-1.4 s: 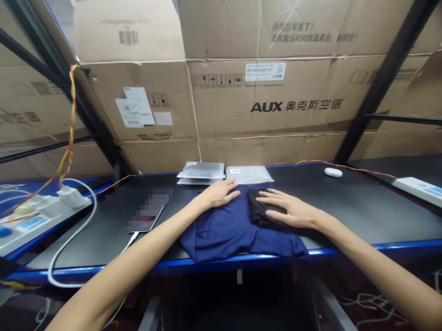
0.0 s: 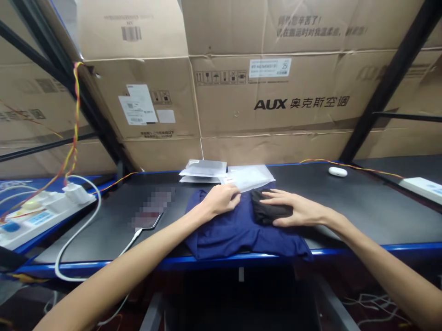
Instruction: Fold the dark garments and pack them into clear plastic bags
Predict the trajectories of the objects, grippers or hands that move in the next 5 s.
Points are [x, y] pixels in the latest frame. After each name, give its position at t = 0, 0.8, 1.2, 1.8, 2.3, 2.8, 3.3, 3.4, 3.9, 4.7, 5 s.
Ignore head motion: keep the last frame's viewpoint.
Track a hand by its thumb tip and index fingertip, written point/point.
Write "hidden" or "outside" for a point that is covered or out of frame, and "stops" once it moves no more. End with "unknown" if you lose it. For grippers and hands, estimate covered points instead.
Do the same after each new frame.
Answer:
black garment: [269, 207] [268, 197] [252, 202] [247, 191] [246, 193] [244, 185] stops
right hand: [276, 225]/[260, 202] [274, 207]/[262, 198] [257, 211]/[244, 199] [251, 192]/[248, 190] [251, 202]/[243, 190] [244, 194]/[244, 184] [245, 190]/[241, 184] [244, 190]/[241, 182] [246, 193]/[242, 182] [268, 197]/[261, 195] [269, 197]/[262, 196]

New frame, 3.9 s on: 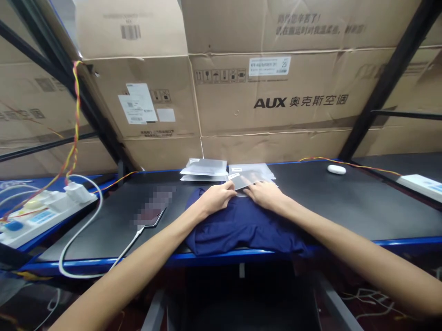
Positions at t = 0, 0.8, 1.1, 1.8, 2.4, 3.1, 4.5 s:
black garment: [244, 181] [244, 180] [245, 180] [243, 182] [245, 186] [250, 189] [205, 161]
clear plastic bag: [247, 179] [244, 182] [245, 182] [243, 183] [245, 187] [249, 189] [205, 161]
left hand: [232, 195]/[237, 197] [220, 189]/[226, 186] [253, 200]/[255, 192] [256, 198]/[254, 198] [215, 191]/[216, 193] [233, 193]/[244, 185] [229, 206]/[235, 191]
right hand: [246, 191]/[243, 180] [268, 195]/[261, 193] [269, 194]/[262, 194] [270, 199]/[261, 199] [280, 199]/[270, 199] [277, 196]/[270, 188] [255, 211]/[245, 195]

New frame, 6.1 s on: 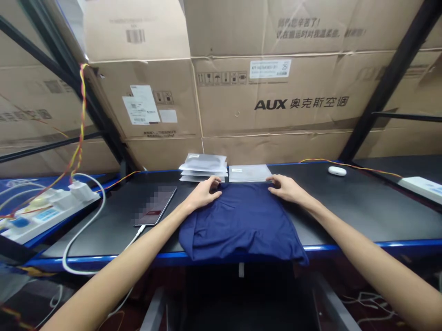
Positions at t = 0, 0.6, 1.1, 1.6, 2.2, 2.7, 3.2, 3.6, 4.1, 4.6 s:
navy blue garment: [242, 222] [242, 223] [241, 214] [241, 213] [240, 200] [237, 200] [232, 199] [239, 199] [246, 200] [242, 200]
left hand: [221, 193]/[222, 183] [214, 199]/[223, 201] [221, 201]/[224, 196] [195, 242]/[205, 231] [204, 197]/[200, 197] [199, 198]/[185, 205] [191, 197]/[194, 189] [212, 183]/[213, 174] [249, 211]/[245, 204] [223, 193]/[208, 202]
right hand: [270, 188]/[265, 183] [273, 199]/[265, 198] [269, 201]/[265, 198] [298, 247]/[286, 232] [283, 199]/[289, 204] [264, 191]/[259, 190] [235, 213]/[225, 201] [251, 207]/[245, 196] [262, 203]/[255, 192] [259, 203]/[252, 192]

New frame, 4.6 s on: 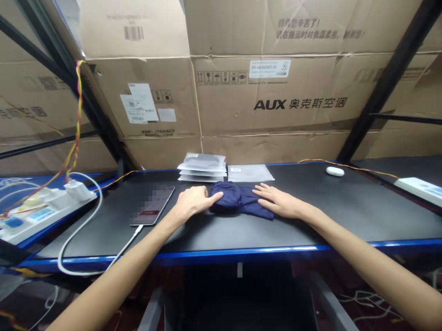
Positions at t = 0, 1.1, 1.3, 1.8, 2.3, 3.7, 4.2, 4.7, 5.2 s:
navy blue garment: [241, 200] [256, 200] [252, 199] [251, 201] [260, 198] [256, 198] [250, 200] [247, 186] [248, 187]
left hand: [222, 192]/[207, 202] [256, 217]/[258, 197] [235, 206]/[234, 191] [227, 199]/[231, 187] [236, 196]/[240, 186] [231, 192]/[237, 185] [235, 192]/[239, 187] [235, 191]/[236, 192] [235, 191]/[236, 191]
right hand: [258, 203]/[251, 192] [276, 197]/[269, 189] [267, 192]/[258, 183] [255, 210]/[243, 197] [263, 210]/[255, 193] [264, 209]/[250, 196] [254, 211]/[242, 197] [243, 190]/[246, 189] [246, 200]/[241, 185]

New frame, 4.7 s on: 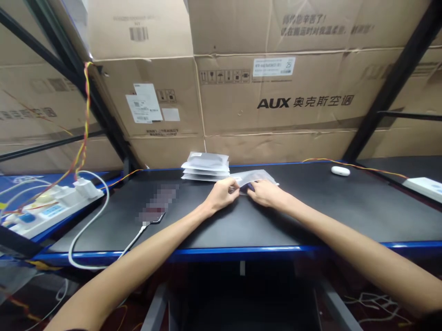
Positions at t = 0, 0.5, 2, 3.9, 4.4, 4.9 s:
navy blue garment: [250, 185] [251, 187] [250, 182] [248, 183] [252, 184] [211, 160]
clear plastic bag: [254, 179] [254, 179] [248, 182] [248, 184] [252, 184] [210, 160]
left hand: [238, 191]/[239, 191] [238, 190]/[239, 190] [229, 193]/[245, 185] [219, 187]/[224, 185] [236, 191]/[240, 185] [200, 166]/[208, 157]
right hand: [246, 189]/[248, 188] [249, 199]/[243, 185] [273, 194]/[261, 189] [277, 194]/[273, 195] [275, 186]/[274, 188] [266, 198]/[273, 205]

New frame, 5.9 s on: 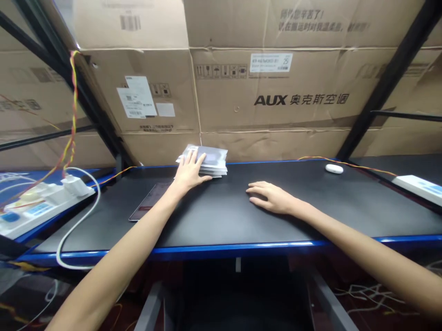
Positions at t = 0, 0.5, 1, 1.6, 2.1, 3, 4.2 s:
navy blue garment: [209, 154] [207, 156] [217, 162] [203, 151] [201, 154] [196, 155] [196, 155]
clear plastic bag: [207, 154] [206, 156] [216, 162] [202, 151] [200, 154] stops
left hand: [211, 176]/[205, 154] [228, 199]/[229, 187] [211, 179]/[216, 170] [197, 157]/[199, 152] [198, 165]/[197, 152] unknown
right hand: [252, 201]/[247, 194] [240, 197]/[237, 185] [240, 197]/[237, 186] [241, 197]/[237, 185] [241, 196]/[237, 185] [243, 202]/[240, 185] unknown

